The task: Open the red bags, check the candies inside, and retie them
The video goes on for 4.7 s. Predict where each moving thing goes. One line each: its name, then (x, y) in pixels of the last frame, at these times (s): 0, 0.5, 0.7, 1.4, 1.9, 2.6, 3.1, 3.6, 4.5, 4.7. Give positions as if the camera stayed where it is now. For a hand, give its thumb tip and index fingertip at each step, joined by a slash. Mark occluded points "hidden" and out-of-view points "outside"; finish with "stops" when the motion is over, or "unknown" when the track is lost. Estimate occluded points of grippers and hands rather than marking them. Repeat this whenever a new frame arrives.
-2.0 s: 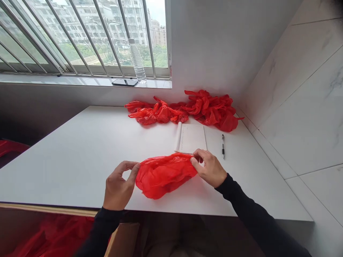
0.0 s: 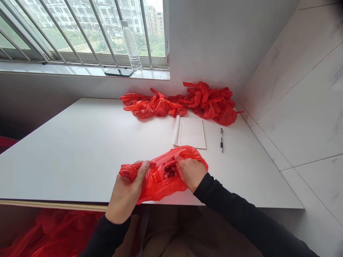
red plastic bag of candies: (163, 175) (166, 176) (166, 177) (167, 175) (171, 172) (175, 169) (170, 168) (174, 181) (178, 180) (175, 177)
left hand: (152, 164)/(155, 165) (147, 168)/(148, 174) (145, 166)/(149, 163) (147, 164)/(153, 162) (154, 162)/(159, 158) (162, 177)/(160, 156) (140, 144)/(155, 144) (177, 150)/(175, 173) (164, 165)/(174, 146) (148, 178)/(157, 159)
right hand: (178, 165)/(179, 165) (170, 191)/(158, 179) (173, 194)/(163, 183) (184, 169)/(178, 160) (192, 171)/(187, 164) (196, 157)/(193, 151) (207, 140)/(207, 137) (184, 153)/(175, 144) (179, 153)/(175, 154) (192, 153)/(190, 156)

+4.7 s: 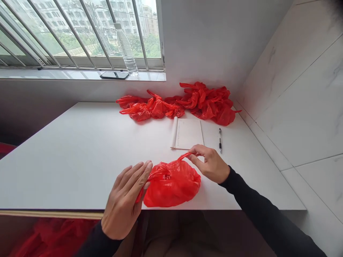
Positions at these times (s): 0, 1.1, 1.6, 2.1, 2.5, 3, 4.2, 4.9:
red plastic bag of candies: (171, 184) (183, 200) outside hidden hidden hidden hidden hidden
red plastic bag of candies: (139, 112) (139, 112) (139, 112) (139, 112) (135, 114) (145, 138) (178, 173) (172, 174)
left hand: (145, 186)/(153, 167) (170, 200)/(171, 191) outside unknown
right hand: (189, 158)/(188, 162) (204, 173)/(198, 165) (201, 171)/(202, 164) (194, 169)/(194, 165) (190, 166)/(188, 167) (190, 167)/(187, 167) (202, 163)/(199, 163) (188, 173)/(187, 172)

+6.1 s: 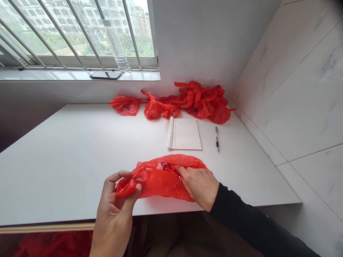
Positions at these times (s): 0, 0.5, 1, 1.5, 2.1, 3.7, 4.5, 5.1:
red plastic bag of candies: (169, 178) (167, 184) (167, 184) (168, 192) (171, 193) (180, 188) (194, 202) hidden
left hand: (143, 182)/(131, 176) (146, 181)/(137, 169) (147, 180)/(140, 171) (148, 185)/(142, 172) (150, 199)/(143, 176) unknown
right hand: (186, 179)/(180, 173) (169, 180)/(165, 178) (176, 178)/(170, 175) (185, 204)/(169, 197) (199, 188)/(190, 182) (229, 162)/(224, 156) (221, 175)/(211, 179) (185, 182)/(175, 160)

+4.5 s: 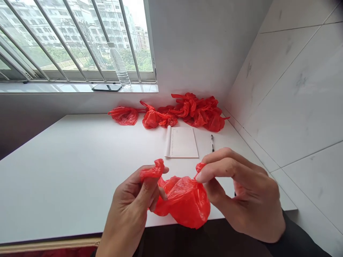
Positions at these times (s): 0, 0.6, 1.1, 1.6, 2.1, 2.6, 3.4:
red plastic bag of candies: (184, 201) (184, 223) (170, 203) (178, 205) (179, 207) (173, 198) (166, 188)
left hand: (158, 172)/(165, 176) (198, 197)/(187, 222) (168, 173)/(177, 167) (175, 189)/(180, 176) (162, 186)/(176, 170) (142, 196)/(152, 174) (165, 193)/(170, 174)
right hand: (211, 181)/(201, 185) (180, 188)/(171, 168) (181, 192)/(178, 191) (175, 184)/(169, 167) (177, 179)/(175, 181) (195, 164)/(199, 165) (173, 190)/(171, 171)

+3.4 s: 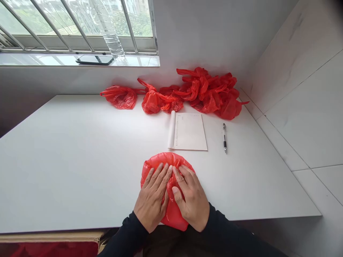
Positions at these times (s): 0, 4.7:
red plastic bag of candies: (121, 97) (123, 128)
left hand: (166, 190)/(173, 171) (144, 144)/(145, 135)
right hand: (176, 189)/(174, 168) (200, 175)/(191, 177)

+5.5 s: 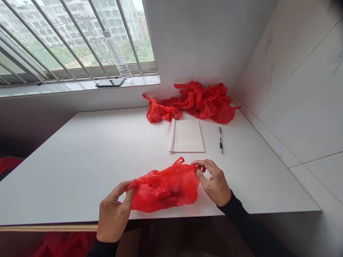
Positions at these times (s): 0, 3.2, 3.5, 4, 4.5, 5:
red plastic bag of candies: (165, 188) (165, 200) (167, 200) (167, 202) (165, 202) (164, 201)
right hand: (197, 171)/(191, 167) (183, 192)/(183, 180) (192, 191)/(188, 183) (182, 207)/(181, 205) (176, 215)/(166, 208) (175, 211)/(161, 188)

